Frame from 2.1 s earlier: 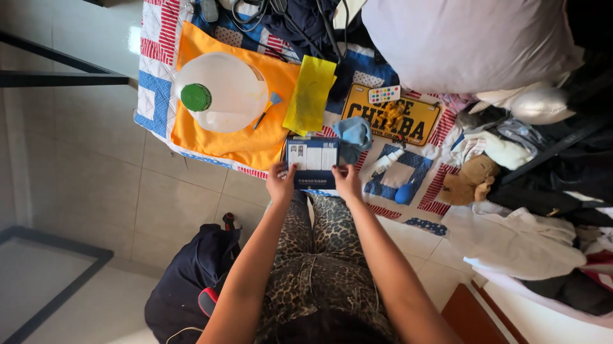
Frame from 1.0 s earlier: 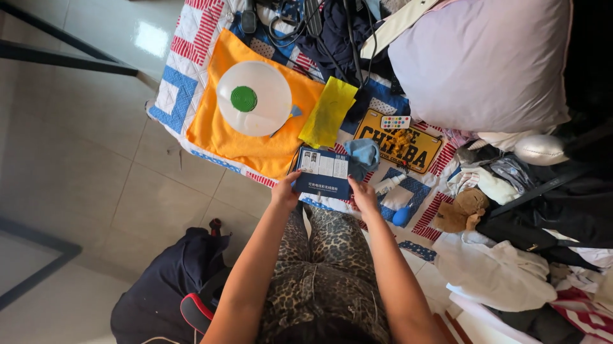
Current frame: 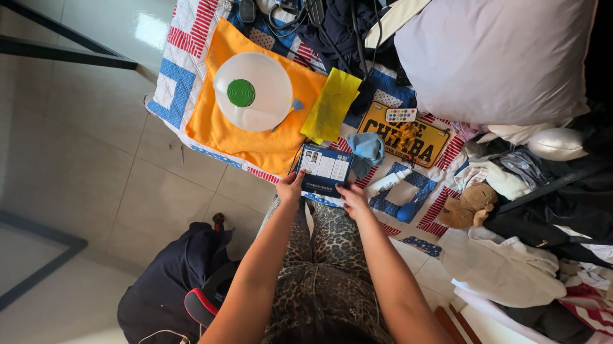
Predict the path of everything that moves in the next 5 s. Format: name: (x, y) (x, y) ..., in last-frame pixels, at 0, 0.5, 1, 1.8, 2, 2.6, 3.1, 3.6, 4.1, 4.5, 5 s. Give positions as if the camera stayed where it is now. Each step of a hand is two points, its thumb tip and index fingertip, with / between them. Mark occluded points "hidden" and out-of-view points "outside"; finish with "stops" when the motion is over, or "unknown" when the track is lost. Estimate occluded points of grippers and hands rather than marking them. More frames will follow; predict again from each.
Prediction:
blue cardboard box with white label: (324, 171) (325, 161) (316, 176) (7, 301) outside outside outside outside outside outside outside
left hand: (303, 168)/(295, 171) (313, 157)/(297, 166) (305, 191)/(295, 186) (40, 310)/(38, 291) outside outside outside outside outside outside outside
right hand: (334, 184)/(342, 180) (338, 166)/(347, 167) (335, 193)/(340, 184) (31, 290)/(38, 272) outside outside outside outside outside outside outside

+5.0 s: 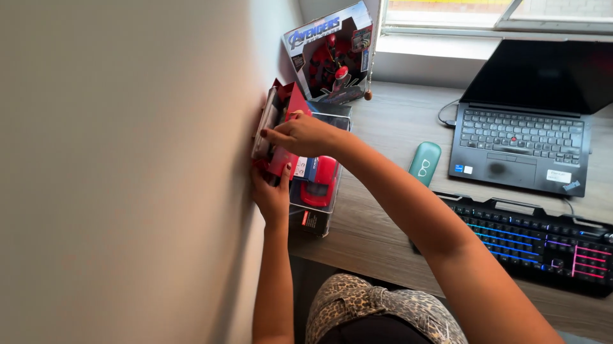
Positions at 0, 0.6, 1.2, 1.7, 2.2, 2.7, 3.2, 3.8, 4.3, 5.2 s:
green glasses case: (423, 164) (423, 164) (420, 152) (330, 134) (331, 143) (331, 135) (357, 181) (358, 122) (319, 111) hidden
left hand: (288, 166)/(258, 164) (304, 209)/(293, 217) (426, 171)/(414, 143) (340, 150)/(324, 130) (351, 163)/(353, 143) (336, 156)/(344, 133) (353, 199)/(367, 191) (306, 205)/(310, 196) (317, 190)/(321, 183) outside
right hand: (259, 132)/(268, 145) (418, 248)/(426, 231) outside (452, 324)/(454, 315) (430, 297)/(432, 288) (423, 275)/(424, 265) (375, 171)/(376, 162) (369, 130)/(374, 119) (328, 107)/(332, 91) outside

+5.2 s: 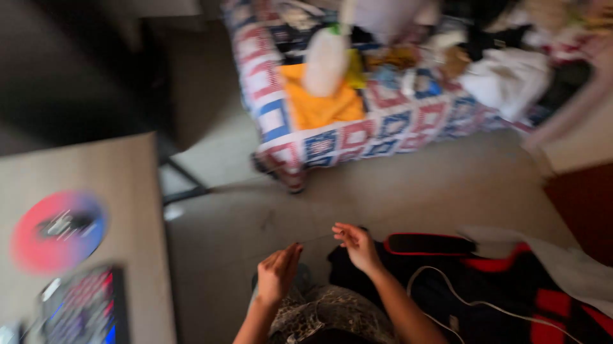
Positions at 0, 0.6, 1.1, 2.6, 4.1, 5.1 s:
small yellow toy figure: hidden hidden (396, 41) (385, 47) (278, 279) outside
small white remote with colored buttons: hidden (385, 49) (385, 49) (385, 49) (261, 226) outside
left hand: (300, 252)/(296, 247) (339, 119)/(340, 118) (363, 54)/(367, 50) (393, 61)/(380, 62) (276, 276)/(272, 283) outside
right hand: (339, 233)/(334, 227) (383, 143)/(382, 142) (399, 92)/(400, 91) (399, 53)/(403, 53) (251, 213)/(247, 215) outside

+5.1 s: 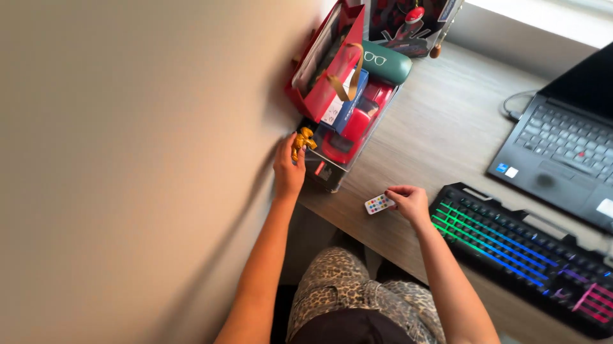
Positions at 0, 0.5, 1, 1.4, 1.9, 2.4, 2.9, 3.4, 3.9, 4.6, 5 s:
small yellow toy figure: (305, 140) (300, 131) (428, 104) (427, 62) (420, 67) stops
small white remote with colored buttons: (379, 203) (378, 193) (375, 232) (393, 238) (417, 216) (379, 194) (375, 199) stops
tiny red and black toy figure: hidden hidden hidden hidden hidden (411, 216) (419, 225) (437, 229) (421, 224) (423, 231) (433, 243)
tiny black toy piece: hidden hidden hidden hidden hidden hidden hidden hidden (462, 237) (463, 262) (449, 272)
left hand: (300, 146)/(294, 132) (298, 140)/(290, 128) (418, 113)/(418, 98) (415, 77)/(418, 59) (428, 192)/(426, 195) (383, 202)/(379, 186) (421, 239)/(422, 217) (431, 231)/(432, 221) (423, 236)/(423, 216) (415, 223)/(430, 224) (423, 241)/(439, 229)
right hand: (385, 193)/(389, 188) (385, 184)/(388, 179) (386, 219)/(386, 216) (401, 230)/(401, 228) (433, 207)/(435, 202) (410, 214)/(412, 210) (422, 217)/(425, 210) (456, 225)/(458, 216) (496, 242)/(466, 225) (459, 265)/(464, 249) (451, 280)/(456, 265)

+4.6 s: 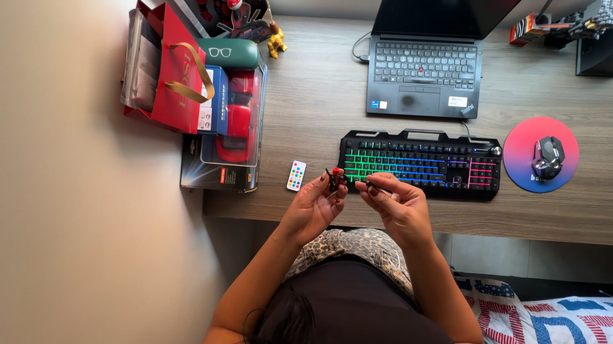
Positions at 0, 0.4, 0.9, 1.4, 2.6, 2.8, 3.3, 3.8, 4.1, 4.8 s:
tiny red and black toy figure: (335, 179) (342, 184) (352, 199) (351, 204) (347, 200) (347, 200) (346, 200) (348, 217) (352, 218) (355, 214)
tiny black toy piece: (374, 187) (366, 201) (365, 210) (363, 214) (354, 213) (353, 215) (360, 218) (362, 228) stops
left hand: (325, 176)/(338, 171) (332, 187)/(342, 170) (342, 205)/(350, 187) (343, 212)/(349, 191) (346, 207)/(348, 190) (348, 209)/(351, 193) (346, 209)/(349, 193) (348, 225)/(351, 206) (351, 228)/(353, 208) (354, 223)/(358, 206)
right hand: (372, 191)/(370, 177) (370, 207)/(368, 193) (367, 217)/(371, 205) (364, 223)/(370, 212) (353, 220)/(357, 211) (355, 222)/(358, 215) (358, 229)/(363, 220) (361, 236)/(368, 226) (364, 237)/(370, 231) (364, 234)/(373, 233)

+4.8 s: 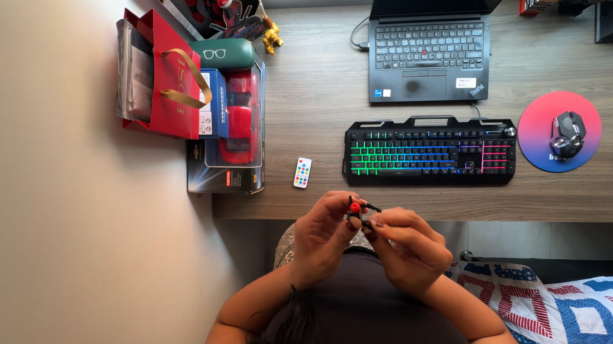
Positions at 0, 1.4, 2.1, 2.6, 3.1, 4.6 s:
tiny red and black toy figure: (355, 211) (356, 190) (356, 189) (353, 189) (356, 194) (358, 196)
tiny black toy piece: (367, 225) (366, 201) (370, 199) (383, 201) hidden hidden
left hand: (355, 221)/(358, 202) (356, 202)/(360, 181) (357, 202)/(357, 183) (356, 199)/(358, 182) (358, 206)/(359, 189) (355, 203)/(356, 187)
right hand: (367, 230)/(376, 229) (367, 209)/(372, 211) (371, 208)/(371, 200) (391, 203)/(382, 197) (380, 230)/(381, 214) (369, 217)/(378, 205)

